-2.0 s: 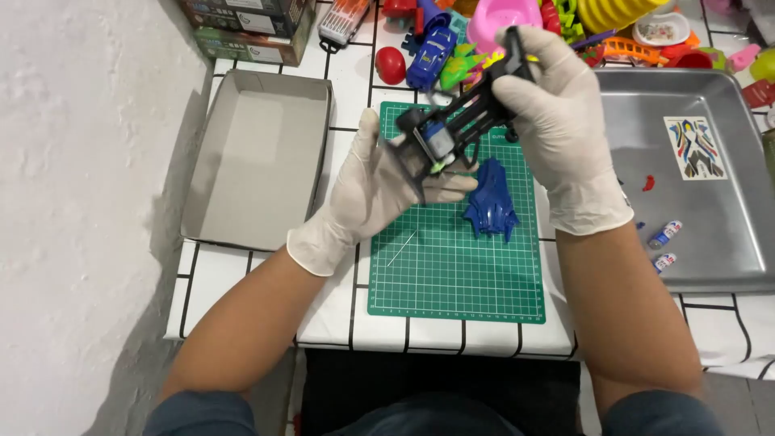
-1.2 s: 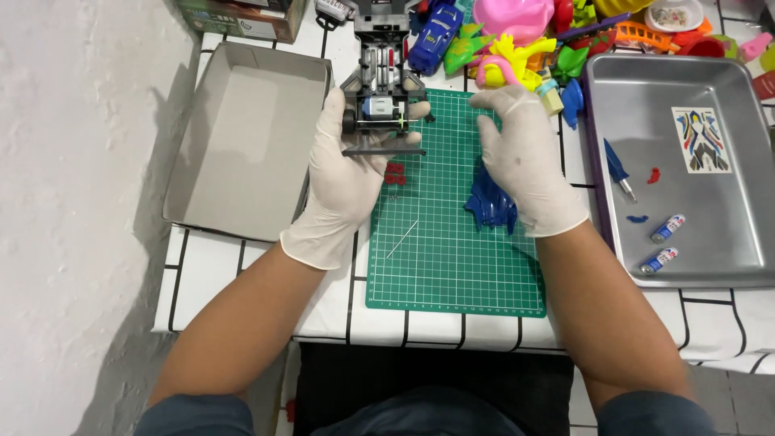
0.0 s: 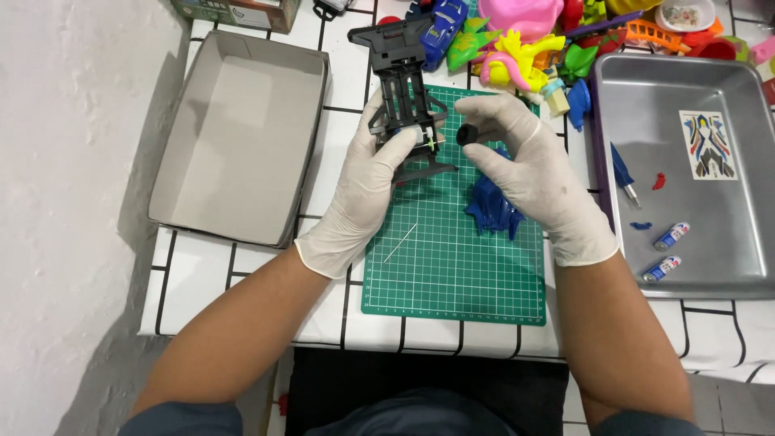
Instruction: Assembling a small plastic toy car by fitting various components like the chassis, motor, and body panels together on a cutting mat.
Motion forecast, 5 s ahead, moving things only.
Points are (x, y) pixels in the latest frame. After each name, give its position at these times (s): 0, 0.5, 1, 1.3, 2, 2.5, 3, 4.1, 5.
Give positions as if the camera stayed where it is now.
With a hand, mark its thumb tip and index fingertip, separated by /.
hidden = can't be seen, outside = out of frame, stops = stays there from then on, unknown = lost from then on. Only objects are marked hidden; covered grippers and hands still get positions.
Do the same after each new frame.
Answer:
black toy car chassis: (406, 99) (409, 99) (414, 101) (416, 102) (415, 105) (419, 99) (412, 101) (412, 101) (364, 83)
small black wheel: (466, 134) (452, 144) (453, 146) (455, 148) (451, 152) (454, 144) (453, 141) (450, 144) (413, 110)
left hand: (416, 128)/(408, 79) (415, 133)/(409, 85) (416, 136)/(411, 87) (418, 139)/(408, 88) (419, 139)/(405, 87) (426, 130)/(424, 97) (430, 140)/(417, 103) (422, 132)/(418, 100) (372, 108)/(345, 68)
right hand: (465, 148)/(456, 106) (459, 151)/(452, 129) (459, 151)/(453, 132) (461, 154)/(453, 132) (456, 155)/(449, 137) (457, 148)/(451, 128) (495, 109)/(459, 106) (491, 113)/(476, 89) (436, 204)/(432, 197)

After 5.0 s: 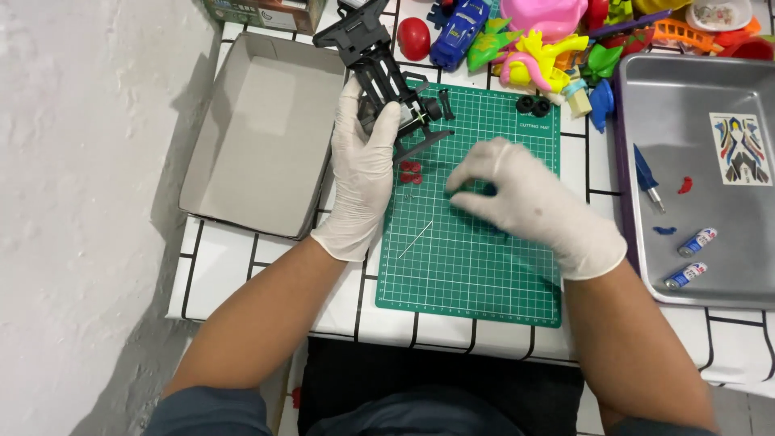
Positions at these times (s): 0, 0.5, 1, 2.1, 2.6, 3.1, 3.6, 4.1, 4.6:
black toy car chassis: (385, 82) (415, 104) (450, 144) (475, 180) (461, 188) stops
small black wheel: (432, 109) (449, 139) (473, 183) hidden (480, 212) stops
thin metal axle: (415, 240) (410, 246) (581, 98) hidden hidden (583, 87) (515, 122) (493, 134) (492, 130)
small black wheel: (524, 104) (524, 104) (524, 104) (524, 104) (531, 105) (531, 85) (476, 114) (472, 124) (473, 124)
left hand: (392, 106)/(368, 68) (425, 124)/(400, 80) (456, 166)/(453, 121) (505, 165)/(498, 145) (529, 115)/(518, 85) (528, 100)/(534, 81) (480, 122)/(491, 101) (479, 130)/(487, 115) (480, 130)/(491, 109)
right hand: (453, 201)/(449, 195) (420, 241)/(432, 238) (577, 108)/(593, 98) (642, 99)/(643, 78) (641, 108)/(635, 91) (598, 102)/(584, 95) (534, 121)/(516, 120) (511, 132)/(494, 133) (512, 130)/(495, 129)

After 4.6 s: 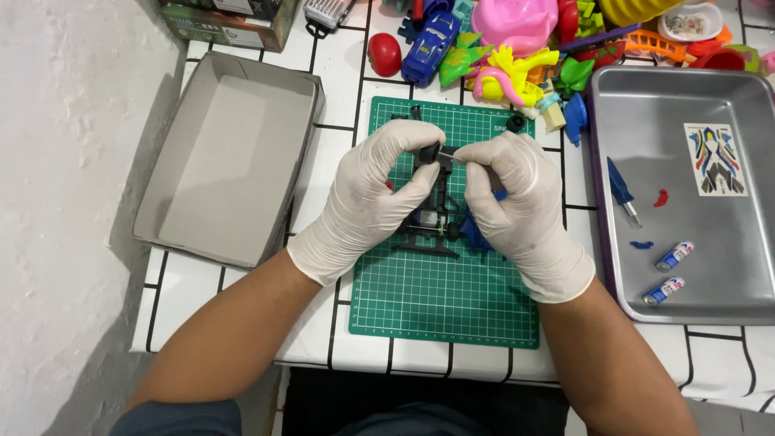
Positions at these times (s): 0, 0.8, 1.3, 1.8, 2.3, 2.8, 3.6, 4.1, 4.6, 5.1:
black toy car chassis: (430, 208) (430, 208) (430, 208) (430, 208) (430, 208) (433, 197) (429, 166) (430, 166) (430, 167) (437, 164)
small black wheel: (453, 231) (453, 231) (453, 231) (453, 231) (453, 231) (451, 231) (441, 210) (442, 211) (442, 213) (451, 208)
thin metal axle: (449, 156) (456, 160) (457, 169) (466, 123) (516, 113) (485, 119) (477, 148) (473, 148) (472, 148) (475, 138)
small black wheel: (429, 151) (438, 159) (443, 170) (425, 136) (484, 130) (506, 144) (509, 163) (505, 165) (502, 165) (500, 145)
left hand: (436, 156)/(444, 137) (448, 166)/(455, 140) (450, 175)/(459, 153) (435, 152)/(422, 124) (444, 158)/(435, 140) (423, 178)/(415, 159) (405, 143)/(407, 101) (407, 143)/(409, 101) (408, 144)/(410, 99) (421, 149)/(411, 126)
right hand: (471, 155)/(453, 154) (465, 161)/(459, 160) (460, 166)/(455, 170) (508, 136)/(520, 96) (473, 136)/(477, 111) (503, 152)/(494, 130) (506, 172)/(497, 162) (499, 174)/(490, 161) (493, 175)/(486, 163) (499, 157)/(496, 133)

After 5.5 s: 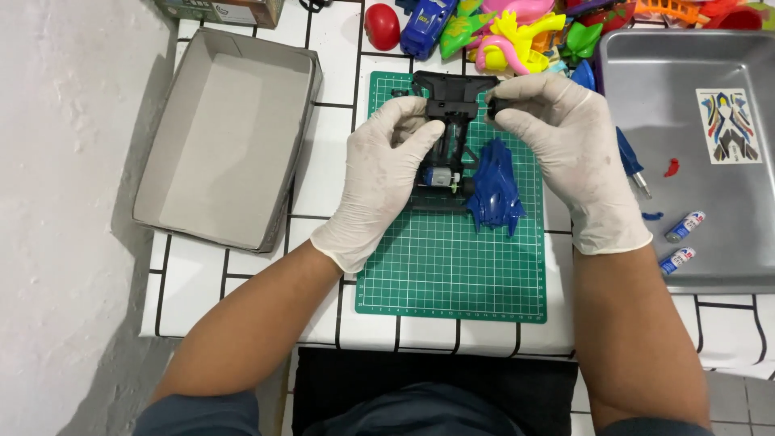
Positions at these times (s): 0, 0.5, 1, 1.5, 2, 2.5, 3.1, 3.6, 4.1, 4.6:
black toy car chassis: (448, 142) (447, 142) (448, 135) (616, 58) (628, 64) (524, 106) (472, 131) (478, 127) stops
small black wheel: (467, 187) (462, 187) (531, 154) (608, 117) hidden hidden hidden hidden hidden hidden
small black wheel: (495, 109) (487, 111) (479, 93) (687, 22) (692, 29) (569, 60) (507, 85) (516, 82) stops
small black wheel: (527, 94) (527, 94) (527, 94) (527, 94) (482, 93) (433, 92) (425, 98) stops
left hand: (438, 129)/(430, 104) (441, 130)/(435, 108) (437, 123)/(432, 106) (512, 116)/(515, 78) (490, 85)/(505, 82) (451, 99)/(440, 89) (413, 97)/(420, 97) (424, 101)/(427, 106) (426, 107)/(428, 100) (424, 107)/(425, 98)
right hand: (495, 117)/(497, 93) (485, 118)/(492, 97) (464, 126)/(484, 79) (645, 48)/(684, 12) (652, 54)/(687, 17) (543, 85)/(567, 48) (491, 108)/(501, 75) (500, 105)/(514, 71) stops

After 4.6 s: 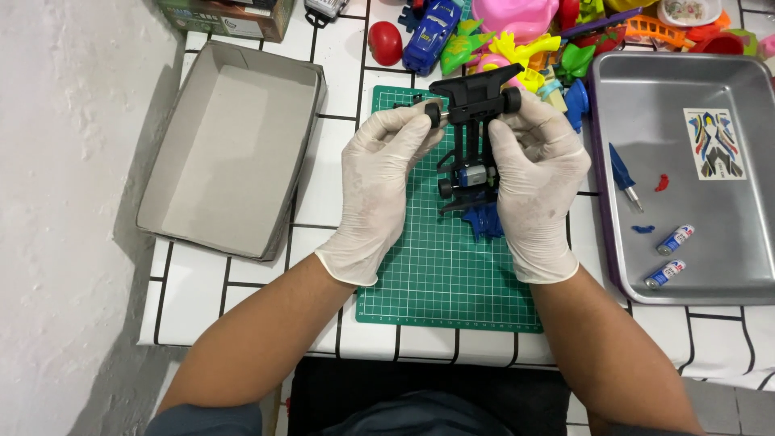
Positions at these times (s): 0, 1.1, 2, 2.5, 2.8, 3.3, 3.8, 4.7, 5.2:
left hand: (425, 122)/(427, 114) (422, 119)/(427, 101) (426, 120)/(427, 101) (423, 120)/(424, 102) (424, 121)/(421, 103) (429, 126)/(425, 104) (429, 124)/(424, 105) (431, 125)/(425, 104) (430, 122)/(443, 97)
right hand: (495, 122)/(509, 90) (500, 127)/(526, 95) (504, 126)/(528, 94) (499, 125)/(522, 94) (496, 128)/(517, 95) (492, 125)/(508, 98) (492, 126)/(506, 101) stops

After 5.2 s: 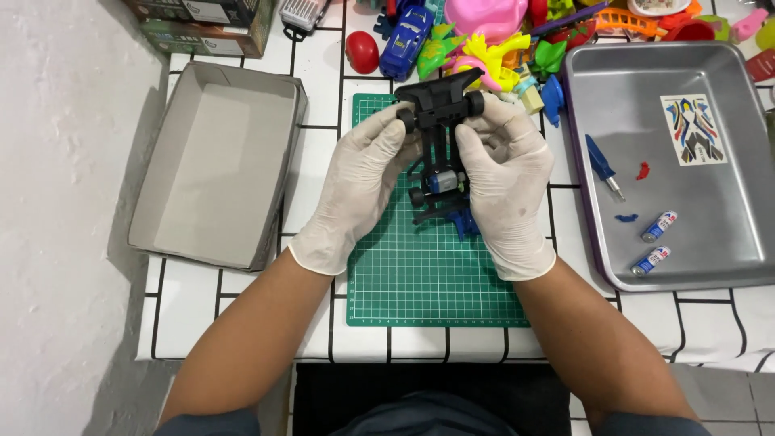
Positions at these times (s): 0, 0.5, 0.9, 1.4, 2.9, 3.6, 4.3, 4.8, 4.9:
black toy car chassis: (440, 145) (436, 155) (434, 156) (441, 139) (433, 169) (427, 162) (434, 159) stops
small black wheel: (475, 104) (470, 112) (470, 114) (481, 103) (467, 141) (454, 137) (475, 130) stops
small black wheel: (406, 120) (402, 137) (401, 138) (409, 108) (424, 122) (410, 121) (418, 113) (415, 114) (416, 120)
blue and white battery: (659, 225) (659, 225) (659, 225) (659, 225) (659, 225) (659, 225) (662, 223) (696, 186) (659, 169)
left hand: (402, 125)/(416, 100) (402, 135)/(415, 123) (404, 134)/(415, 127) (429, 145)/(433, 124) (436, 156)/(427, 152) (427, 149)/(418, 152) (425, 141)/(426, 153) (415, 136)/(430, 154) (418, 142)/(435, 156)
right hand: (460, 128)/(469, 102) (457, 135)/(468, 111) (458, 140)/(468, 114) (461, 129)/(499, 78) (451, 145)/(446, 117) (485, 140)/(468, 107) (660, 222)/(664, 216) (690, 192)/(708, 152) (661, 172)/(675, 134)

